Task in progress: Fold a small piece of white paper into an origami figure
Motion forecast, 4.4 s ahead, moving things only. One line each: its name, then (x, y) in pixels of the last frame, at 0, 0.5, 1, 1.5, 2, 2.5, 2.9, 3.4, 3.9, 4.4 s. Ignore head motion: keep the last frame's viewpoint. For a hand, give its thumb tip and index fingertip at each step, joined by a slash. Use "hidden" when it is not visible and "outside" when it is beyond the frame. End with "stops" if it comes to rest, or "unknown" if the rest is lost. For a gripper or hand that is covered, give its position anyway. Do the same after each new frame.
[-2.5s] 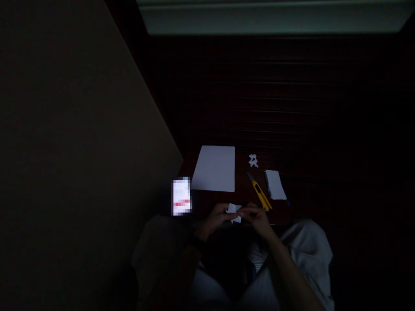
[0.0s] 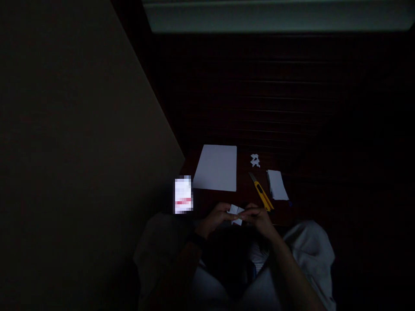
right hand: (243, 217)/(241, 216) (244, 212)/(243, 214) (245, 211)/(244, 212) (245, 211)/(244, 212) (245, 210)/(244, 213) (245, 210)/(245, 210) (246, 210)/(245, 210) (245, 211)/(248, 210) (247, 209)/(246, 207) (245, 212)/(248, 208)

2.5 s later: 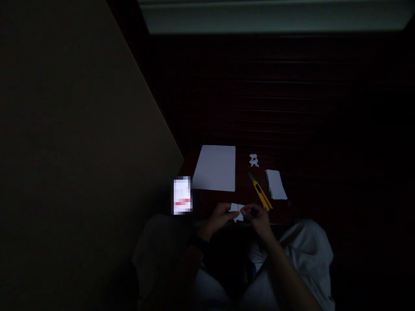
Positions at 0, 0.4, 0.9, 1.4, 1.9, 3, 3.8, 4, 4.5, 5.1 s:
left hand: (240, 214)/(242, 212) (238, 213)/(240, 211) (239, 214)/(240, 214) (239, 213)/(240, 213) (239, 214)/(241, 214) (239, 217)/(240, 214) (239, 222)/(239, 215) (239, 223)/(239, 214) (239, 221)/(238, 212) (234, 216)/(235, 210)
right hand: (244, 210)/(244, 210) (245, 210)/(244, 210) (244, 211)/(247, 210) (246, 209)/(245, 207) (244, 212)/(247, 208) (244, 215)/(246, 207) (242, 220)/(243, 208) (241, 218)/(244, 209) (241, 218)/(242, 207) (244, 215)/(244, 205)

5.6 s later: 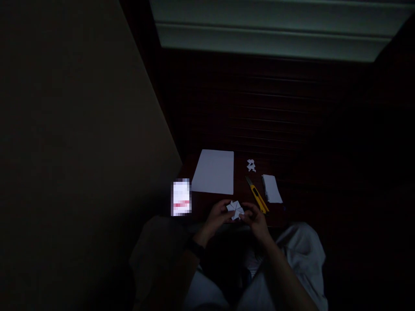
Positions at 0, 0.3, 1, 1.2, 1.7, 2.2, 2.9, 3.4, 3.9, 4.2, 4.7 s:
left hand: (234, 212)/(234, 203) (238, 213)/(235, 201) (240, 216)/(236, 213) (239, 215)/(236, 213) (241, 216)/(239, 213) (240, 217)/(238, 214) (240, 214)/(237, 213) (240, 215)/(238, 213) (241, 216)/(241, 214) (241, 217)/(238, 211) (240, 220)/(239, 213)
right hand: (242, 215)/(244, 205) (242, 215)/(242, 206) (243, 213)/(240, 213) (243, 213)/(242, 214) (243, 213)/(241, 213) (244, 213)/(242, 214) (244, 212)/(242, 213) (244, 210)/(243, 213) (245, 210)/(245, 213) (244, 212)/(244, 214) (242, 215)/(242, 217)

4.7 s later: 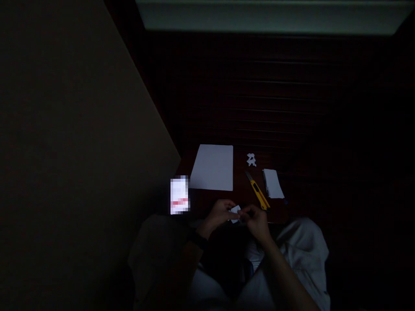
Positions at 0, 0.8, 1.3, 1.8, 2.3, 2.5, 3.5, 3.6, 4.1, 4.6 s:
left hand: (240, 217)/(239, 210) (240, 215)/(238, 211) (240, 214)/(239, 210) (240, 213)/(238, 206) (235, 209)/(235, 208) (235, 210)/(234, 209) (237, 212)/(236, 208) (237, 212)/(236, 208) (238, 217)/(236, 211) (239, 219)/(238, 212)
right hand: (242, 211)/(243, 214) (244, 208)/(244, 212) (244, 208)/(244, 211) (241, 209)/(244, 203) (241, 210)/(246, 206) (238, 213)/(240, 205) (238, 219)/(237, 203) (237, 220)/(236, 204) (236, 220)/(236, 205) (239, 220)/(236, 207)

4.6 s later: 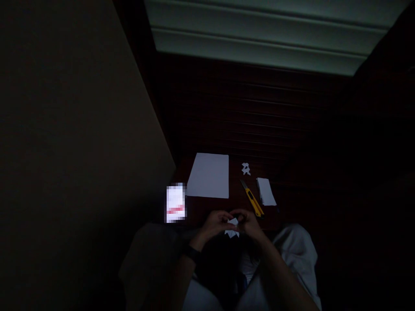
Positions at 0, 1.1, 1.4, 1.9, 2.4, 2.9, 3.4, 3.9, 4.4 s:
small folded white origami paper: (231, 227) (230, 216) (232, 217) (230, 217) (230, 214) (225, 220) (231, 218) (232, 214) (232, 213)
left hand: (235, 227)/(234, 220) (230, 213)/(228, 204) (230, 214)/(231, 210) (231, 218)/(231, 212) (231, 216)/(229, 205) (227, 213)/(227, 211) (229, 219)/(230, 216) stops
right hand: (235, 228)/(232, 215) (234, 221)/(233, 212) (236, 218)/(234, 210) (235, 219)/(233, 211) (237, 218)/(239, 205) (239, 216)/(236, 211) (234, 220)/(234, 217) (238, 219)/(236, 214) (239, 221)/(237, 215)

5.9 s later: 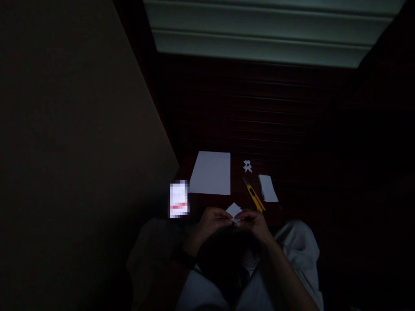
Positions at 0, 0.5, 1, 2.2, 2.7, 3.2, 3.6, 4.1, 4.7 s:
left hand: (232, 222)/(232, 218) (233, 221)/(233, 219) (235, 221)/(233, 216) (233, 219)/(231, 215) (235, 220)/(232, 215) (235, 220)/(225, 213) (233, 220)/(226, 211) (231, 218)/(222, 212) (231, 218)/(222, 212)
right hand: (238, 225)/(238, 219) (238, 219)/(238, 220) (239, 215)/(240, 218) (238, 216)/(239, 218) (239, 216)/(241, 220) (240, 216)/(248, 217) (237, 220)/(242, 206) (237, 220)/(240, 207) (235, 222)/(234, 208)

